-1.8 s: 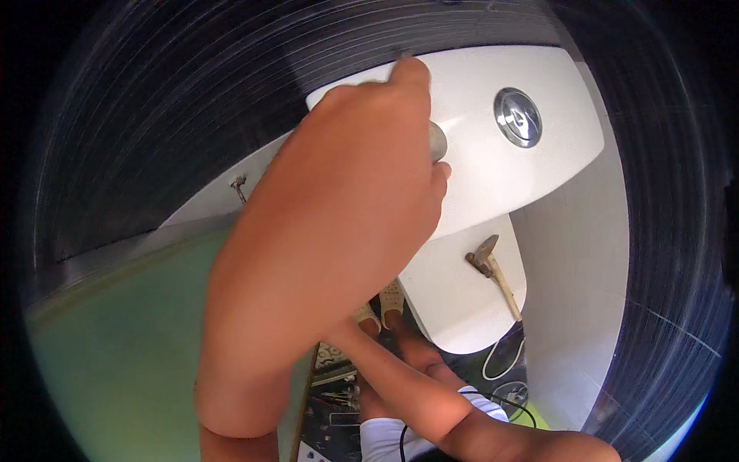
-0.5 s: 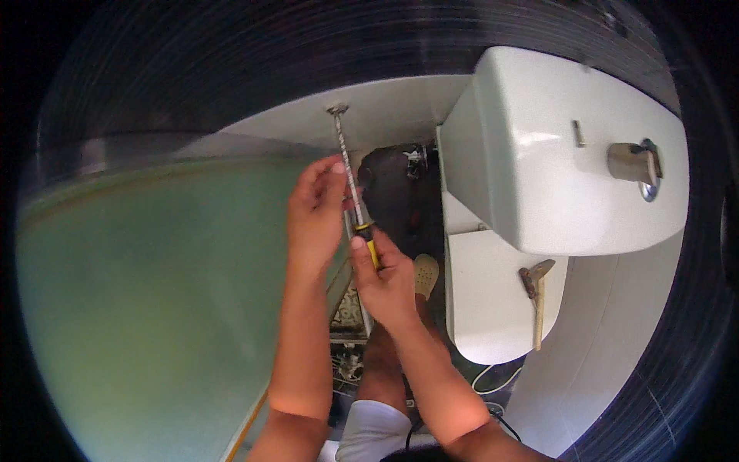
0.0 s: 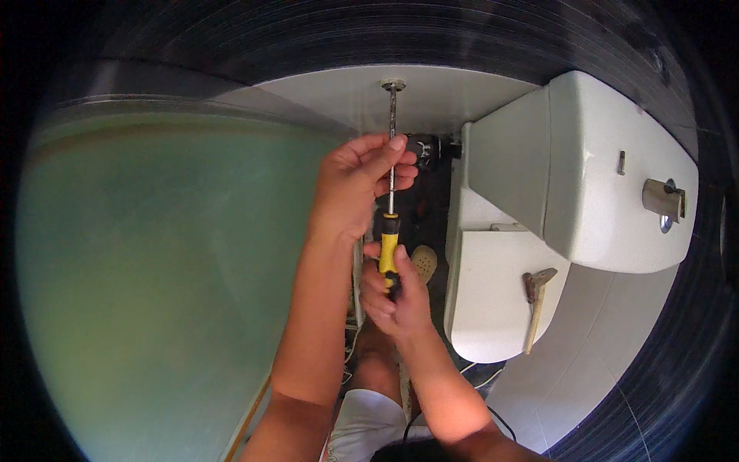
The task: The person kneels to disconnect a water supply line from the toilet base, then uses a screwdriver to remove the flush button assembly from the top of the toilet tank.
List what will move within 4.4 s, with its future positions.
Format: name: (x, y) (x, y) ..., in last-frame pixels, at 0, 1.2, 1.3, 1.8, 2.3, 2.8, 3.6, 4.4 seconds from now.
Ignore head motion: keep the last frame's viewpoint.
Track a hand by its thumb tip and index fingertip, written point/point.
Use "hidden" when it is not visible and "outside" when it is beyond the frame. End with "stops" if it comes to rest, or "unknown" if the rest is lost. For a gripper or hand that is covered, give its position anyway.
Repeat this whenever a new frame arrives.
yellow and black screwdriver: (391, 208) (381, 131) (386, 281) (370, 270) (364, 215) (363, 207) (356, 202) (338, 199)
small dark metal screw: (621, 163) (585, 79) (588, 84) (607, 112) (634, 145) (655, 178) (637, 167) (629, 169)
left hand: (402, 140)/(403, 141) (574, 102)/(582, 87) (581, 94)/(593, 79) (624, 118)/(626, 109) (682, 204)/(682, 186) (674, 193)/(674, 178) (661, 168)/(650, 150) (638, 156)/(637, 149)
right hand: (405, 249)/(370, 246) (401, 248)/(373, 249) (397, 247)/(370, 248) (383, 245)/(355, 244) (361, 242)/(338, 247) (351, 243)/(334, 253) (335, 240)/(320, 259) (313, 239)/(294, 240)

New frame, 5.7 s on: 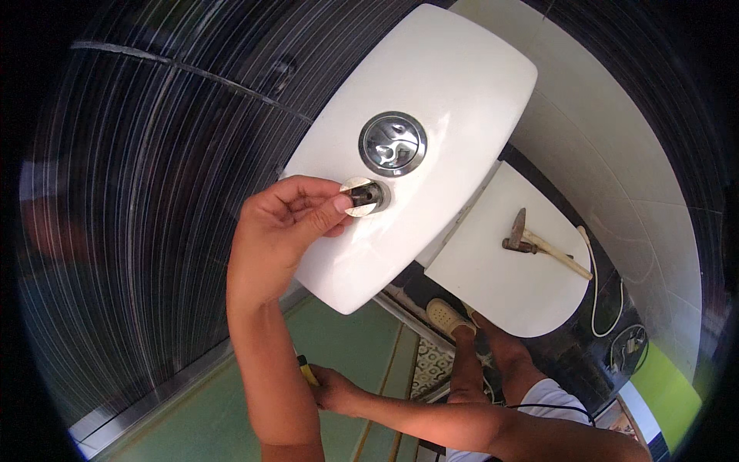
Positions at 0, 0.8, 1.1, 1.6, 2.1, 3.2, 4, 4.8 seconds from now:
yellow and black screwdriver: (301, 362) (297, 356) (302, 362) (310, 351) (318, 340) (330, 328) stops
left hand: (344, 204)/(337, 190) (350, 215)/(342, 194) (346, 209)/(334, 180) (250, 292)/(247, 272) (302, 335)/(307, 333) (311, 315)/(320, 306) (301, 313)/(318, 300) (292, 303)/(303, 292)
right hand: (296, 382)/(299, 387) (295, 385)/(298, 389) (295, 387)/(297, 386) (306, 369)/(300, 383) (321, 361)/(330, 369) (351, 343)/(348, 343) (371, 344)/(364, 345) (360, 346)/(364, 344)

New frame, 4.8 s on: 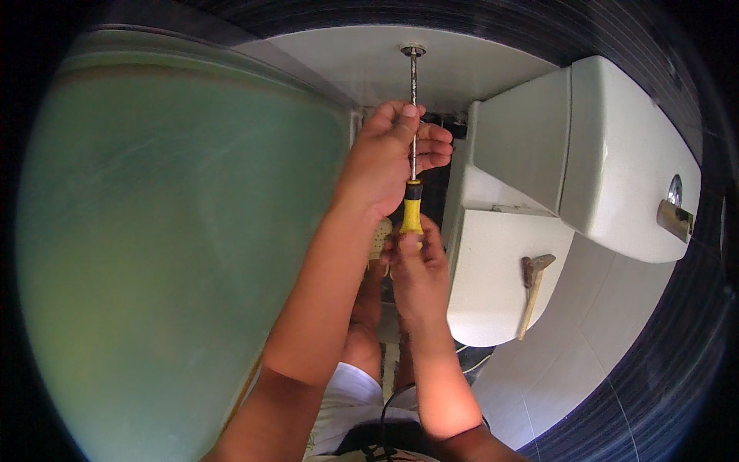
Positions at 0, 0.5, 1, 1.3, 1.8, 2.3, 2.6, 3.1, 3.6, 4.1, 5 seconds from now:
left hand: (414, 105)/(426, 110) (411, 104)/(428, 107) (414, 88)/(417, 88) (411, 87)/(421, 92) (426, 140)/(408, 140) (405, 215)/(409, 220) (405, 222)/(413, 218) (369, 225)/(401, 225) (400, 239)/(431, 243) (407, 245)/(410, 237) (400, 225)/(419, 235)
right hand: (417, 228)/(401, 224) (424, 232)/(411, 228) (435, 233)/(401, 237) (417, 239)/(408, 231) (391, 242)/(417, 232) (438, 184)/(424, 175) (410, 152)/(392, 160) (399, 197)/(383, 188) (411, 196)/(387, 187) (392, 200)/(404, 195) (443, 78)/(401, 88)

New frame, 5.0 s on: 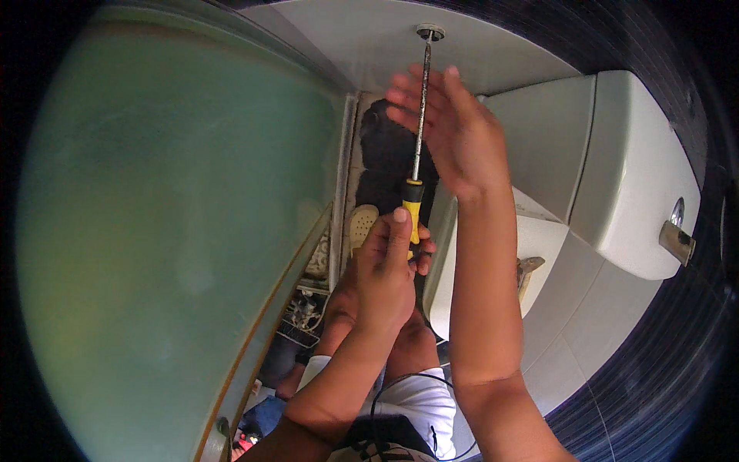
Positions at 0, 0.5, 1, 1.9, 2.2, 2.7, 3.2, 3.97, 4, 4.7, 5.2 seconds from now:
yellow and black screwdriver: (416, 173) (411, 173) (409, 178) (377, 185) (376, 181) (336, 205) (378, 191) (404, 211) (403, 212) (428, 207) (435, 183)
small metal screw: (430, 38) (433, 37) (435, 36) hidden hidden hidden (656, 245) (631, 213) (632, 216) hidden hidden
left hand: (397, 212)/(414, 225) (389, 200)/(409, 213) (393, 200)/(410, 210) (363, 206)/(390, 215) (366, 202)/(391, 211) (353, 217)/(353, 214) (372, 207)/(388, 214) (399, 227)/(409, 235) (398, 228)/(408, 235) (425, 203)/(417, 186) (421, 25)/(419, 35)
right hand: (456, 68)/(410, 73) (437, 36)/(413, 41) (419, 30)/(427, 42) (430, 32)/(422, 50) (450, 38)/(434, 49) (426, 216)/(429, 191) (667, 266)/(675, 259) (649, 243)/(656, 237) (645, 247)/(653, 241) (428, 256)/(440, 232) (430, 224)/(434, 201)

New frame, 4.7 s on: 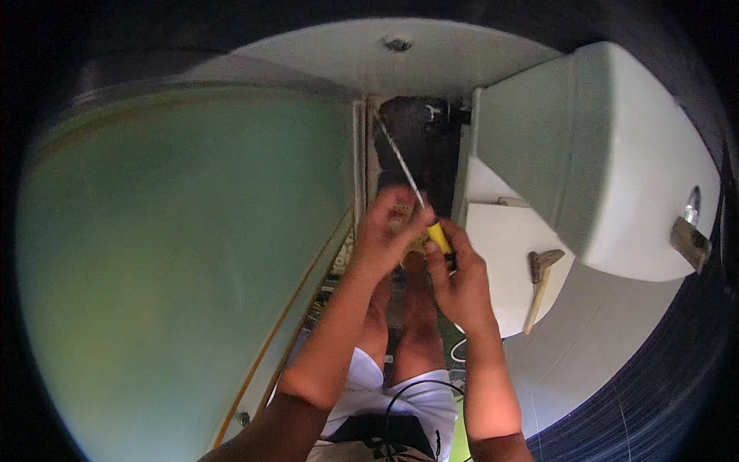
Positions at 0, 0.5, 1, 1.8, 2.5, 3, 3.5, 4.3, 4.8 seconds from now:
yellow and black screwdriver: (424, 208) (424, 186) (435, 193) (376, 169) (373, 174) (364, 181) (383, 175) (391, 175) (393, 173)
left hand: (419, 206)/(414, 189) (381, 43)/(386, 50) (383, 28)/(395, 38) (345, 36)/(366, 42) (347, 59)/(358, 54) (357, 59)/(367, 53) (360, 59)/(365, 53) (368, 52)/(373, 49) (379, 49)/(388, 50)
right hand: (425, 255)/(437, 230) (420, 225)/(426, 202) (428, 228)/(437, 207) (373, 203)/(381, 183) (364, 196)/(389, 173) (344, 228)/(349, 204) (370, 214)/(365, 196) (367, 215)/(373, 190) (397, 214)/(366, 195)

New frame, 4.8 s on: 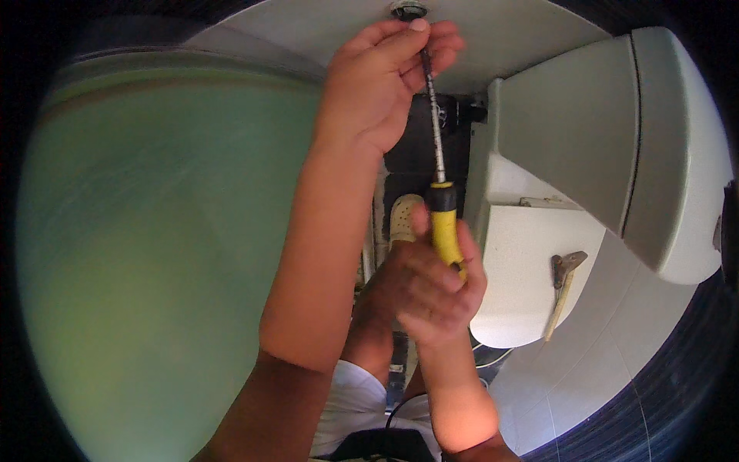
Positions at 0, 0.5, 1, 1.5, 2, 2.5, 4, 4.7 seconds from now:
yellow and black screwdriver: (441, 177) (431, 181) (445, 170) (422, 176) (420, 178) (409, 180) (433, 177) (432, 181)
left hand: (417, 20)/(425, 24) (416, 22)/(424, 26) (423, 22)/(420, 28) (411, 16)/(420, 28) (419, 23)/(421, 30) (420, 26)/(428, 35) (437, 44)/(424, 49) (451, 55)/(434, 63)
right hand: (450, 230)/(406, 204) (466, 223)/(408, 220) (450, 216)/(442, 210) (406, 223)/(421, 215) (415, 222)/(401, 214) (395, 215)/(389, 219) (411, 199)/(412, 192) (414, 217)/(416, 212)

